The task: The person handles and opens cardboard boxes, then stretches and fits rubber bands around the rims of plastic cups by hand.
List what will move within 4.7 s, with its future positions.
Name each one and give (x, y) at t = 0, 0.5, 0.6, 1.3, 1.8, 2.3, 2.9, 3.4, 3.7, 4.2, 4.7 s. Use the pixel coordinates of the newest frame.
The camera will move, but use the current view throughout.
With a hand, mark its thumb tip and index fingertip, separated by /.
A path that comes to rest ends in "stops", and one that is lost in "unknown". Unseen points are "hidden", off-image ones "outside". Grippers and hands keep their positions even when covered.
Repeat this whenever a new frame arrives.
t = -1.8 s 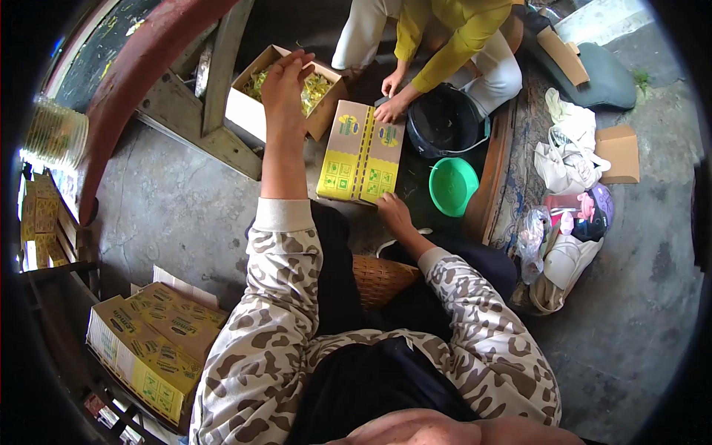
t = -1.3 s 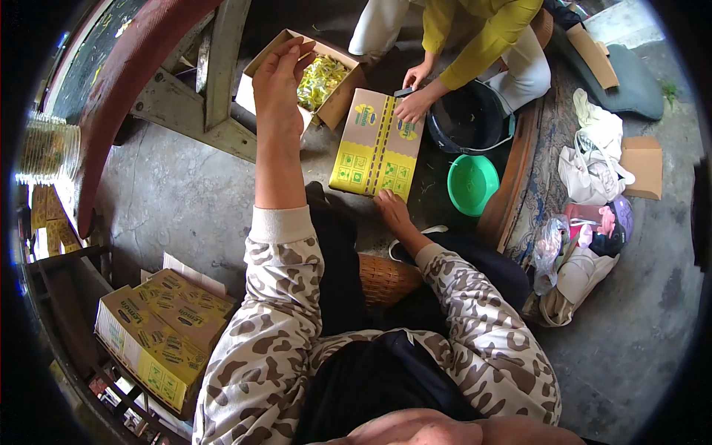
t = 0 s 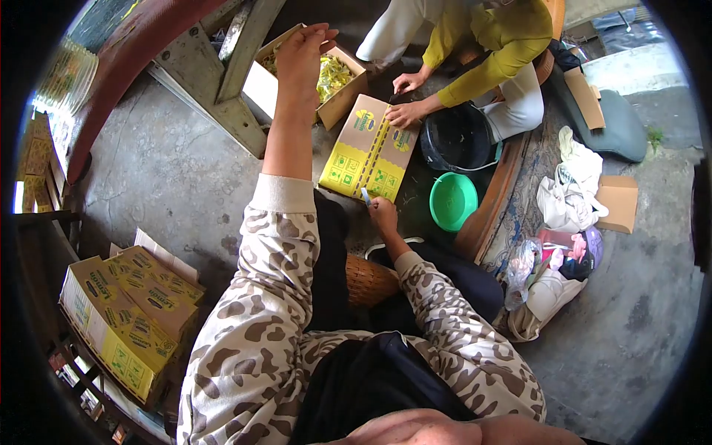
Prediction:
thin metal cutter blade: (366, 197) (365, 200) (365, 202) (365, 204) (366, 202) (381, 211) (459, 200) (499, 203) (505, 202) (511, 203) (512, 199)
left hand: (322, 31)/(326, 24) (329, 28)/(335, 25) (329, 28)/(335, 25) (318, 22)/(324, 21) (313, 23)/(319, 21) (312, 24)/(318, 21) (320, 29)/(328, 26) (363, 62)/(364, 61) (375, 74)/(372, 71) (387, 89)/(381, 81) (398, 104)/(392, 93)
right hand: (370, 205)/(371, 204) (371, 208)/(373, 206) (371, 210)/(374, 208) (370, 214)/(373, 209) (371, 213)/(373, 210) (376, 218)/(382, 214) (457, 206)/(458, 203) (497, 211)/(504, 203) (502, 213)/(511, 205) (508, 213)/(514, 207) (508, 210)/(515, 203)

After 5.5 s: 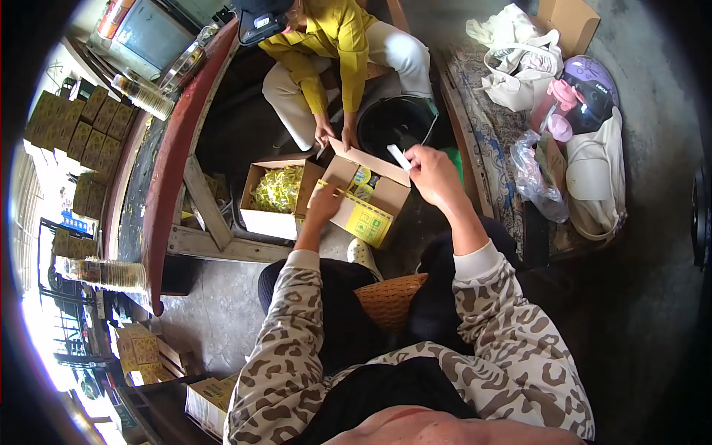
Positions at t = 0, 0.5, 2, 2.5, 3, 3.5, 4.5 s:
yellow and brown cardboard box of drink cups: (362, 196) (349, 202) (345, 219) (345, 219) (347, 219) (349, 220) (352, 222)
thin metal cutter blade: (399, 157) (402, 175) (394, 184) (394, 184) (389, 185) (386, 187) (388, 195)
left hand: (344, 194)/(339, 186) (385, 224)/(379, 209) (373, 260)/(375, 250) (358, 248)/(335, 251) (351, 245)/(331, 256) (351, 242)/(331, 256) (355, 233)/(331, 252)
right hand: (412, 167)/(409, 158) (415, 181)/(410, 171) (408, 187)/(402, 177) (411, 186)/(403, 177) (405, 187)/(399, 179) (403, 192)/(394, 180) (402, 201)/(392, 186)

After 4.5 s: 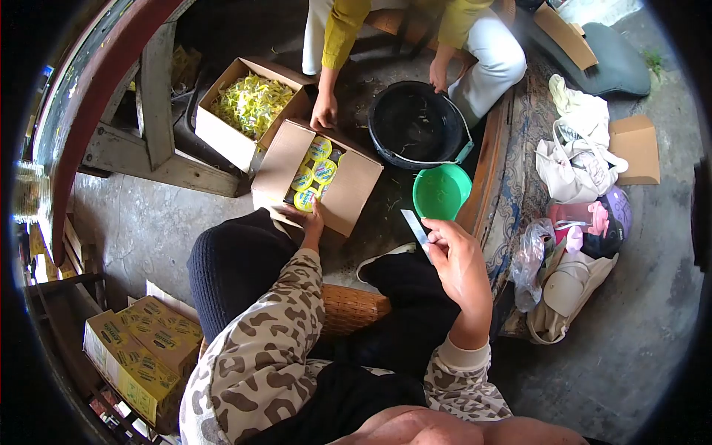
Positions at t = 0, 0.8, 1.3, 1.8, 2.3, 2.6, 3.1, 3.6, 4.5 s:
yellow and brown cardboard box of drink cups: (317, 181) (302, 173) (308, 197) (321, 242) (325, 193) (333, 205) (313, 213) stops
thin metal cutter blade: (416, 229) (414, 231) (417, 227) (424, 231) (414, 229) (420, 224) (419, 232) (410, 230) (400, 232)
clear plastic cup with yellow lid: hidden hidden (349, 241) (349, 241) (349, 241) (349, 241) (349, 241) (345, 233) (328, 236)
left hand: (316, 198)/(280, 206) (319, 190)/(281, 199) (343, 207)/(340, 198) (385, 235)/(387, 211) (365, 249)/(369, 227) (376, 235)/(383, 218) (348, 221)/(325, 208) (355, 217)/(330, 202) (355, 204)/(324, 186)
right hand: (429, 246)/(428, 223) (427, 243)/(426, 223) (431, 235)/(428, 216) (436, 243)/(435, 221) (432, 240)/(429, 218) (435, 237)/(433, 216) (430, 245)/(427, 225) (422, 241)/(419, 221) (410, 240)/(406, 222)

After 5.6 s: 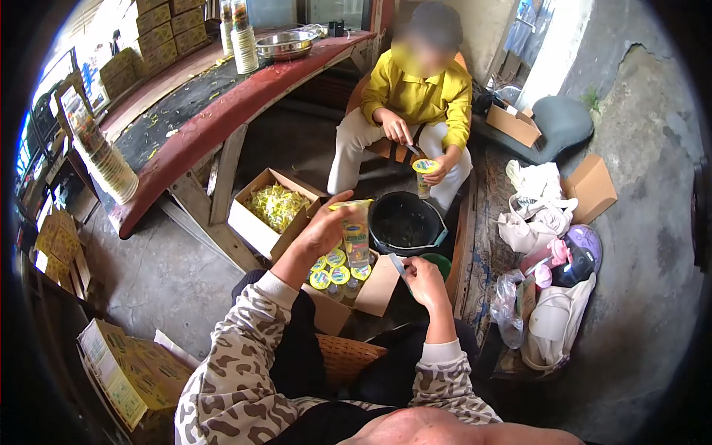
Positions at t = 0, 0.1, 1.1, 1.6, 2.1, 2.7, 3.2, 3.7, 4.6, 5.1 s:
thin metal cutter blade: (398, 266) (396, 264) (394, 238) (389, 250) (384, 252) (402, 241) (382, 254) (383, 254) (388, 253) (410, 239)
clear plastic cup with yellow lid: (355, 231) (352, 229) (362, 231) (377, 251) (375, 252) (369, 243) (369, 248) (369, 253) (372, 254) (378, 249)
left hand: (350, 205)/(357, 195) (354, 213)/(363, 202) (374, 253)/(372, 226) (388, 269)/(385, 242) (388, 273)/(385, 241) (386, 265)/(382, 236) (382, 273)/(385, 243) (379, 280)/(387, 247) (382, 280)/(387, 247) (386, 277)/(391, 247)
right hand: (407, 273)/(407, 263) (405, 273)/(405, 262) (411, 252)/(408, 243) (402, 260)/(395, 248) (397, 261)/(390, 249) (417, 256)/(408, 244) (399, 261)/(387, 253) (402, 261)/(392, 253) (407, 257)/(398, 249) (432, 246)/(425, 237)

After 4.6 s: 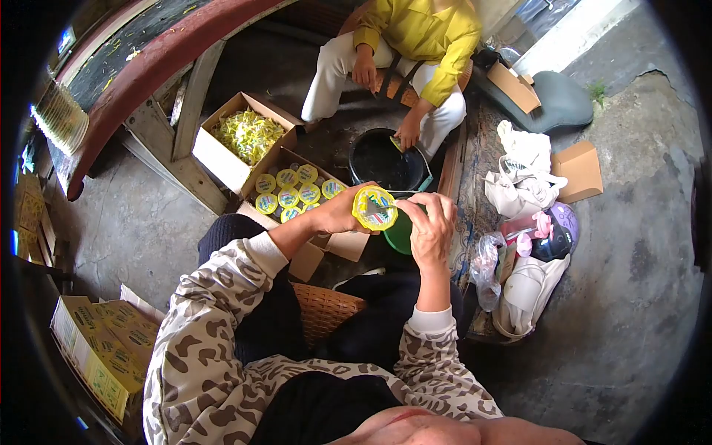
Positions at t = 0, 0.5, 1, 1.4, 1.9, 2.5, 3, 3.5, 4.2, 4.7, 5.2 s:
thin metal cutter blade: (388, 206) (414, 192) (449, 187) (451, 181) (448, 180) (450, 180) (450, 179) (452, 179) (483, 188) (463, 190) (432, 193)
clear plastic cup with yellow lid: (375, 208) (375, 203) (376, 172) (376, 170) (375, 178) (377, 174) (379, 174) (398, 178) (355, 184) (371, 197) (364, 189)
left hand: (375, 235)/(385, 197) (381, 231)/(388, 197) (387, 188)/(384, 171) (384, 185)/(371, 163) (372, 186)/(371, 170) (369, 183)/(370, 165) (373, 183)/(372, 165) (396, 192)/(391, 176) (365, 216)/(370, 186) (378, 225)/(377, 186) (374, 218)/(367, 176)
right hand: (410, 212)/(402, 203) (438, 203)/(433, 193) (461, 204)/(462, 195) (460, 198)/(463, 190) (456, 197)/(459, 189) (455, 195)/(459, 189) (455, 194)/(459, 187) (456, 195)/(459, 189) (478, 202)/(478, 200) (483, 225)/(486, 225) (477, 230)/(479, 231)

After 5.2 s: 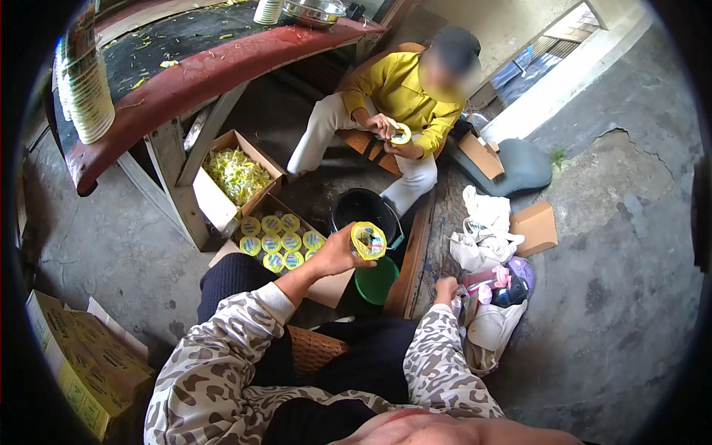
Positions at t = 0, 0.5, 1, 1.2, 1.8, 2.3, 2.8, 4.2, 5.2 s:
thin metal cutter blade: (413, 248) (380, 249) (386, 249) (388, 249) (393, 249) hidden hidden (367, 257) hidden
clear plastic cup with yellow lid: (367, 241) (362, 252) (363, 263) (369, 265) (372, 258) (363, 264) (369, 265) (362, 260) (371, 262)
left hand: (374, 264)/(369, 231) (366, 276)/(367, 244) (369, 289)/(373, 269) (368, 286)/(373, 266) (372, 275)/(369, 245) (369, 283)/(366, 253) (369, 283)/(369, 258) (367, 277)/(362, 255) (375, 277)/(368, 256)
right hand: (442, 281)/(444, 282) (371, 251)/(378, 232) (372, 254)/(372, 250) (379, 249)/(378, 248) (415, 238)/(412, 231) (367, 259)/(379, 253) (374, 253)/(379, 253) (377, 251)/(378, 250) (380, 245)/(379, 252)

